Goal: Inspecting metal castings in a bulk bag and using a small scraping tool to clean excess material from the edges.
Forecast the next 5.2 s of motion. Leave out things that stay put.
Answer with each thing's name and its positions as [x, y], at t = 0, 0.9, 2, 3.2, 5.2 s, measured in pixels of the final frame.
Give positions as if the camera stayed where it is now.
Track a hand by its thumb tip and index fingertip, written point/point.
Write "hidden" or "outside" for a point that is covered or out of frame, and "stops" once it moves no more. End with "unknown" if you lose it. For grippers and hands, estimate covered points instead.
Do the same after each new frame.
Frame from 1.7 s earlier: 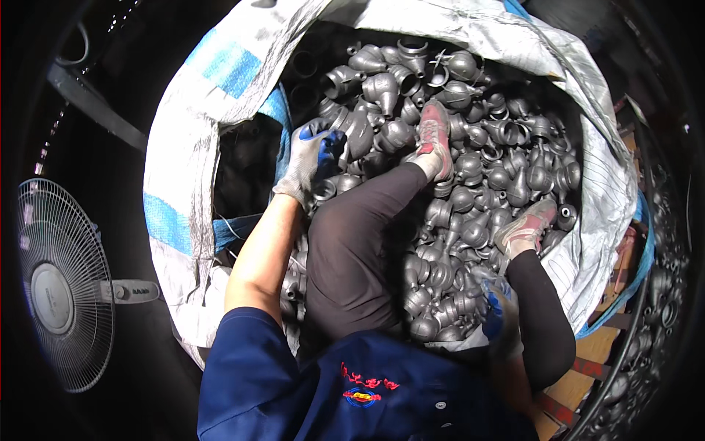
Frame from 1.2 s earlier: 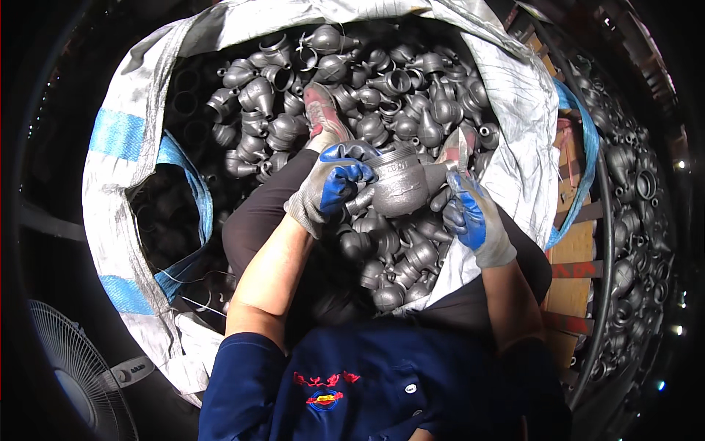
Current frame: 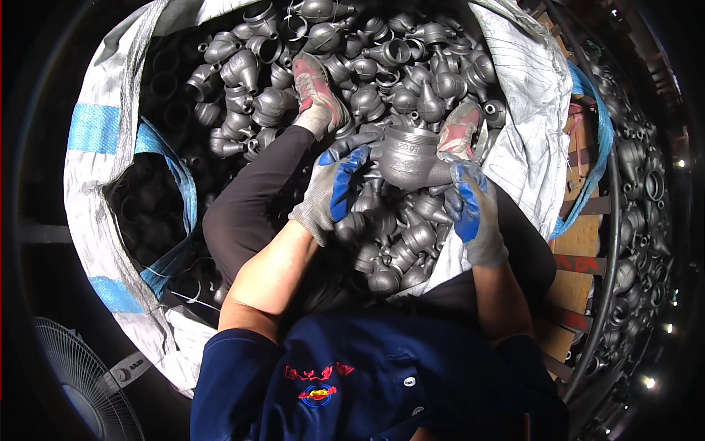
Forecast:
grey metal casting with spout: [409, 158] [390, 156] [386, 189] [375, 163] [435, 398]
small metal scraping knife: [480, 147] [442, 163] [471, 190] [423, 168] hidden
left hand: [367, 148]/[379, 138] [356, 130]/[368, 113] [391, 157]/[397, 150] [339, 130]/[369, 118] [328, 125]/[335, 125]
right hand: [465, 172]/[450, 165] [439, 183]/[425, 178] [424, 189]/[425, 169] [428, 191]/[414, 191] [445, 403]/[449, 400]

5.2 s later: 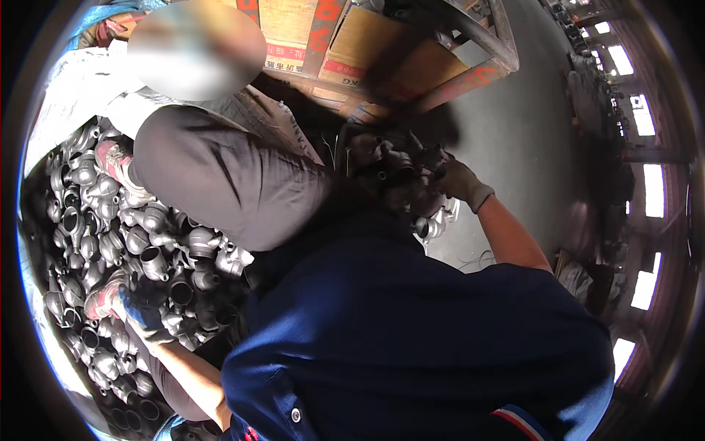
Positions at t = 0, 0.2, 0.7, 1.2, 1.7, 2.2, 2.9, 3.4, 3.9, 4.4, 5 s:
grey metal casting with spout: [424, 194] [442, 205] hidden hidden hidden hidden hidden hidden hidden hidden hidden
grey metal casting with spout: hidden hidden hidden hidden hidden hidden [107, 198] [115, 232] [151, 269] [139, 270] [130, 265]
small metal scraping knife: hidden hidden hidden hidden [97, 215] [112, 183] [105, 180] [114, 204] [124, 226] [134, 246] [114, 218]
left hand: [131, 289]/[133, 277] [126, 291]/[130, 279] [136, 285]/[143, 275] [130, 258]/[131, 249] [99, 239]/[103, 236] [102, 155]/[91, 183] [105, 186]/[108, 190] [117, 252]/[103, 252] [124, 281]/[126, 252] [127, 290]/[118, 273] [126, 285]/[122, 267]
right hand: [435, 184]/[433, 176] [452, 193]/[456, 194] [444, 177]/[454, 172] [155, 112]/[160, 120] [110, 224]/[119, 235] [116, 211]/[130, 226] [115, 197]/[123, 212] [116, 202]/[125, 210] [137, 252]/[136, 245] [147, 252]/[152, 253] [129, 238]/[125, 233]

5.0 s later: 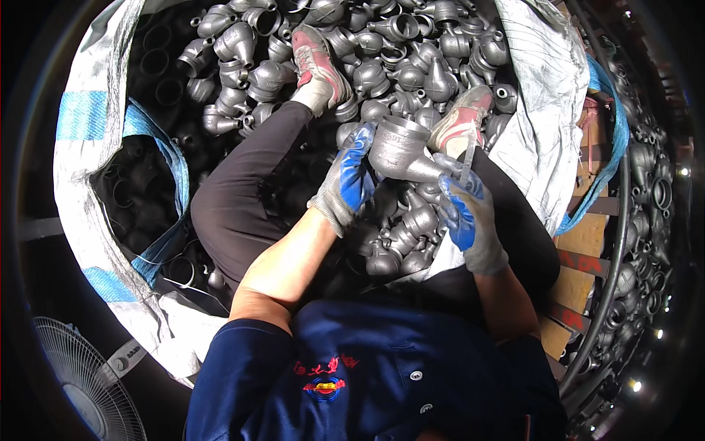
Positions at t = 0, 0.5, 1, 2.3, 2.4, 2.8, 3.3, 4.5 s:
grey metal casting with spout: [401, 151] [406, 150] [391, 161] [386, 162] [385, 162] [380, 155] [388, 149] [380, 159]
small metal scraping knife: [468, 159] [469, 156] [438, 181] [408, 194] [405, 195] [448, 170] [459, 170] [425, 161]
left hand: [368, 130]/[385, 123] [369, 129]/[384, 121] [365, 134]/[393, 127] [363, 126]/[400, 125] [366, 131]/[402, 132] [371, 131]/[401, 129] [361, 124]/[387, 117] [353, 127]/[363, 109]
right hand: [451, 182]/[442, 160] [463, 180]/[448, 162] [416, 210]/[420, 172] [389, 222]/[393, 192] [386, 222]/[391, 195] [428, 196]/[414, 175] [426, 186]/[425, 160] [411, 188]/[402, 187]

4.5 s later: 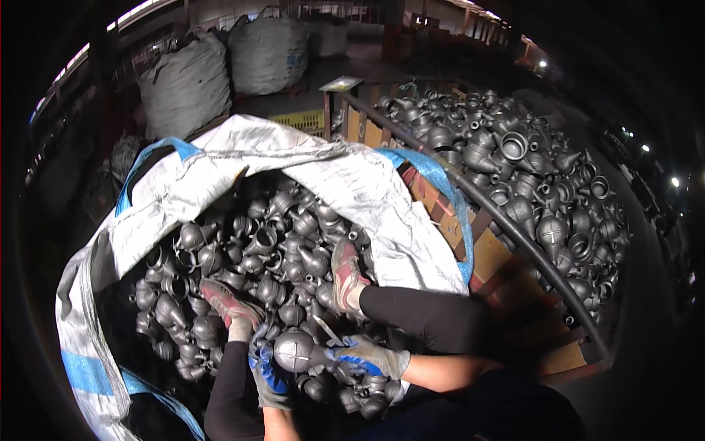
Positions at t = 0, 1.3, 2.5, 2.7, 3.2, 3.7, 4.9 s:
grey metal casting with spout: hidden hidden hidden [324, 329] [317, 346] [327, 376] [293, 338]
small metal scraping knife: [327, 331] hidden hidden hidden hidden hidden [340, 316]
left hand: [265, 344]/[266, 328] [288, 344]/[284, 341] [309, 337]/[307, 337] [318, 321]/[315, 315] [315, 338]/[309, 320] [306, 348]/[318, 333] [266, 342]/[276, 327]
right hand: [331, 353]/[327, 356] [351, 293]/[332, 299] [344, 321]/[337, 322] [337, 344]/[326, 329] [336, 338]/[331, 323] [328, 353]/[315, 343] [334, 339]/[325, 326]

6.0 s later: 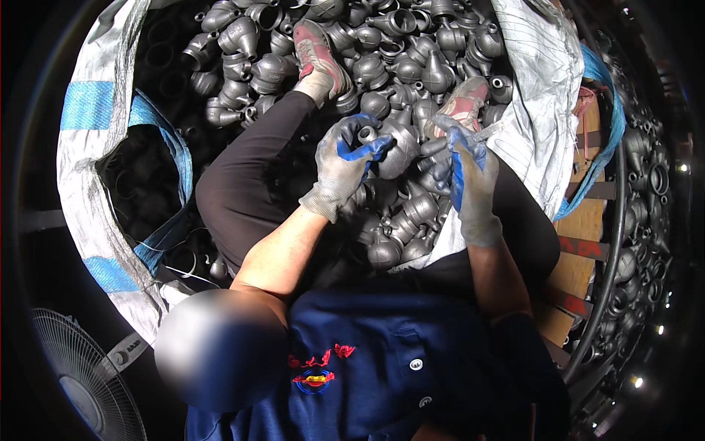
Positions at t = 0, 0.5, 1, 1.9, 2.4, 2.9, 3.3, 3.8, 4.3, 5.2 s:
grey metal casting with spout: [394, 147] [389, 155] [381, 127] [366, 139] [243, 202] [237, 220] [200, 308] [222, 368] hidden hidden
small metal scraping knife: [480, 135] [455, 159] [505, 130] hidden hidden hidden hidden hidden [394, 154] [438, 149]
left hand: [386, 140]/[372, 126] [386, 145]/[375, 134] [351, 115]/[358, 113] [366, 133]/[355, 100] [178, 190]/[203, 157] [199, 199]/[190, 177] [145, 297]/[142, 260] [221, 394]/[219, 386] [158, 375]/[155, 365] [334, 133]/[346, 131]
right hand: [452, 135]/[440, 123] [411, 167]/[409, 148] [478, 140]/[464, 129] [464, 128]/[442, 120] [435, 134]/[421, 140] [436, 142]/[418, 144] [413, 155]/[394, 155] [424, 170]/[403, 170] [389, 174]/[383, 174] [418, 172]/[411, 170]

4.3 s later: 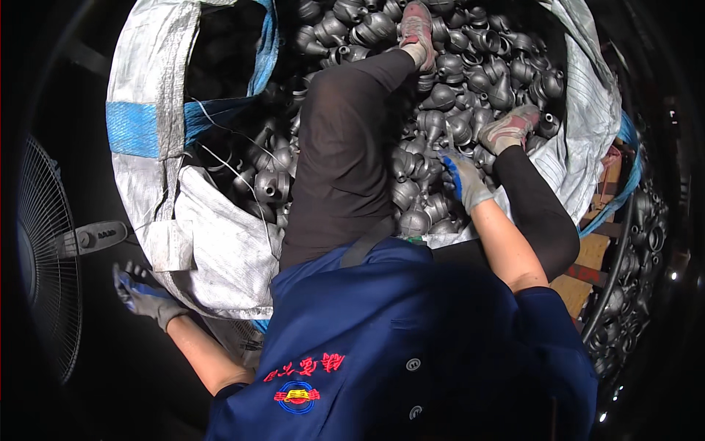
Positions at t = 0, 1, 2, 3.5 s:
grey metal casting with spout: hidden [450, 134] [461, 128] [442, 152]
small metal scraping knife: [451, 139] [501, 141] [493, 163] [532, 154]
left hand: [122, 276]/[122, 266] [422, 94]/[431, 98] [445, 107]/[455, 91] [434, 124]/[440, 119]
right hand: [441, 154]/[434, 154] [481, 152]/[473, 150] [469, 168]/[482, 157] [500, 143]/[501, 131]

